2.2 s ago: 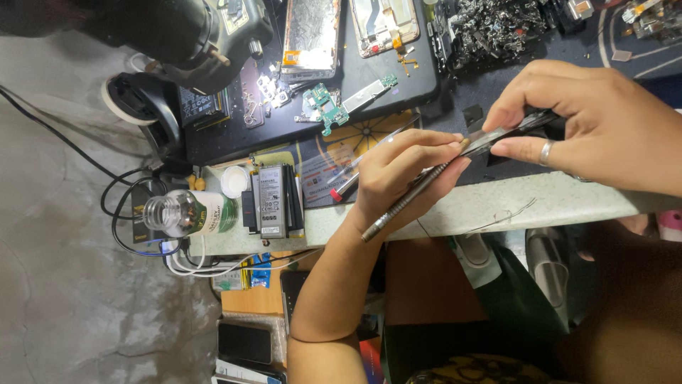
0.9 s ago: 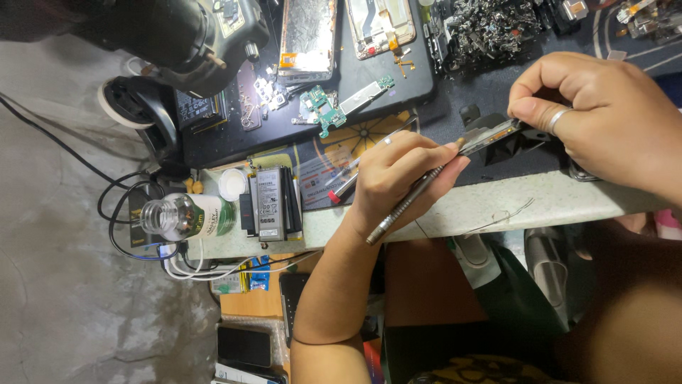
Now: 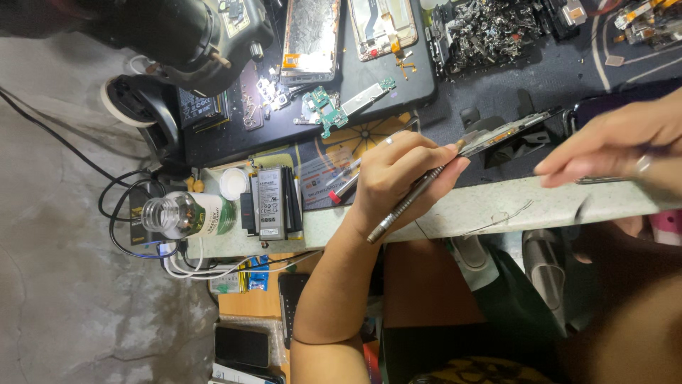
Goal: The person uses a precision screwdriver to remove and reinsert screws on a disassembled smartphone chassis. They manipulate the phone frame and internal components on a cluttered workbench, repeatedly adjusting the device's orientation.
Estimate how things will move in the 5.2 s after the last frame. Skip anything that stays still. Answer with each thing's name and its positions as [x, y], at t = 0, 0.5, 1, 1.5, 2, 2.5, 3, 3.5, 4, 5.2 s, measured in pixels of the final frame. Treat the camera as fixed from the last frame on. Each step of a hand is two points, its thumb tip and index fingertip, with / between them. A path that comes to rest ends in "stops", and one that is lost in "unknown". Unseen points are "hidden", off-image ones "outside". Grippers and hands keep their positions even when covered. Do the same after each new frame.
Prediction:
black smartphone chassis frame: [486, 140] [482, 138] [481, 153] [478, 157] [479, 157] [478, 157] [478, 157] [479, 158] [480, 159] [459, 112]
silver metal precision knife tool: [413, 193] [411, 196] [426, 207] [424, 209] [424, 209] [424, 208] [423, 208] [424, 209] [425, 209] [388, 181]
left hand: [462, 161]/[452, 155] [463, 160]/[453, 154] [472, 183]/[461, 176] [470, 184]/[458, 179] [472, 184]/[459, 178] [471, 185]/[458, 178] [469, 185]/[457, 179] [471, 182]/[459, 176] [471, 184]/[459, 177] [428, 138]/[412, 138]
right hand: [575, 162]/[554, 163] [519, 151]/[494, 132] [514, 171]/[510, 162] [508, 175]/[509, 165] [507, 175]/[507, 165] [505, 175]/[508, 164] [509, 177]/[511, 165] [536, 166]/[529, 160] [529, 170]/[529, 159] [524, 80]/[551, 27]

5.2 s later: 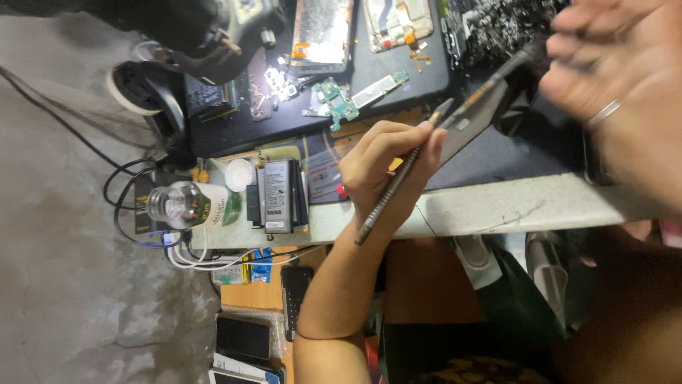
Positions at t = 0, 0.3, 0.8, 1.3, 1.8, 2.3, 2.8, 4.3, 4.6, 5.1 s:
black smartphone chassis frame: [477, 107] [518, 79] [561, 121] [543, 127] [548, 121] [546, 122] [545, 118] [572, 147] [572, 148] [565, 142]
silver metal precision knife tool: [401, 174] [473, 203] [450, 150] [448, 179] [460, 184] [469, 193] [480, 201] [469, 198] [467, 198] [469, 206]
left hand: [443, 132]/[428, 131] [501, 143]/[486, 146] [495, 114]/[487, 99] [508, 138]/[500, 130] [519, 151]/[504, 141] [519, 155]/[506, 145] [521, 150]/[510, 145] [531, 159]/[518, 155] [530, 162]/[519, 154] [524, 154]/[511, 155]
right hand: [543, 77]/[575, 24] [550, 70]/outside [587, 12]/[521, 18] [570, 30]/[519, 34] [570, 29]/[528, 25] [568, 32]/[530, 23] [575, 27]/[540, 28] [525, 64]/[492, 81] [523, 67]/[491, 84] [524, 56]/[491, 80]

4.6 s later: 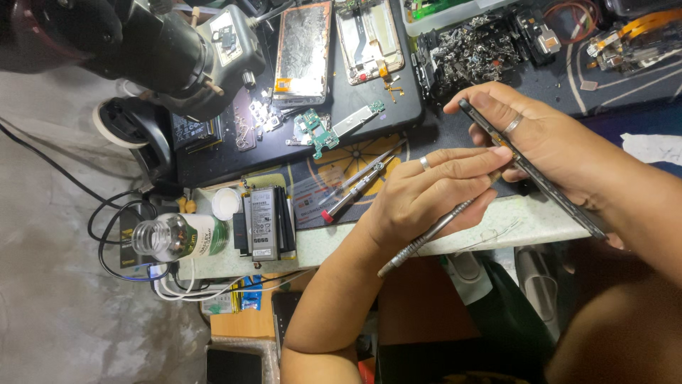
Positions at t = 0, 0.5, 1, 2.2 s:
black smartphone chassis frame: [531, 170] [524, 165] [515, 163] [514, 163]
silver metal precision knife tool: [438, 224] [441, 231] [447, 241] [445, 237]
left hand: [492, 187]/[479, 182] [486, 179]/[473, 182] [486, 176]/[474, 186] [486, 175]/[464, 190]
right hand: [478, 99]/[453, 113] [479, 90]/[453, 110] [487, 85]/[461, 102] [484, 86]/[459, 100]

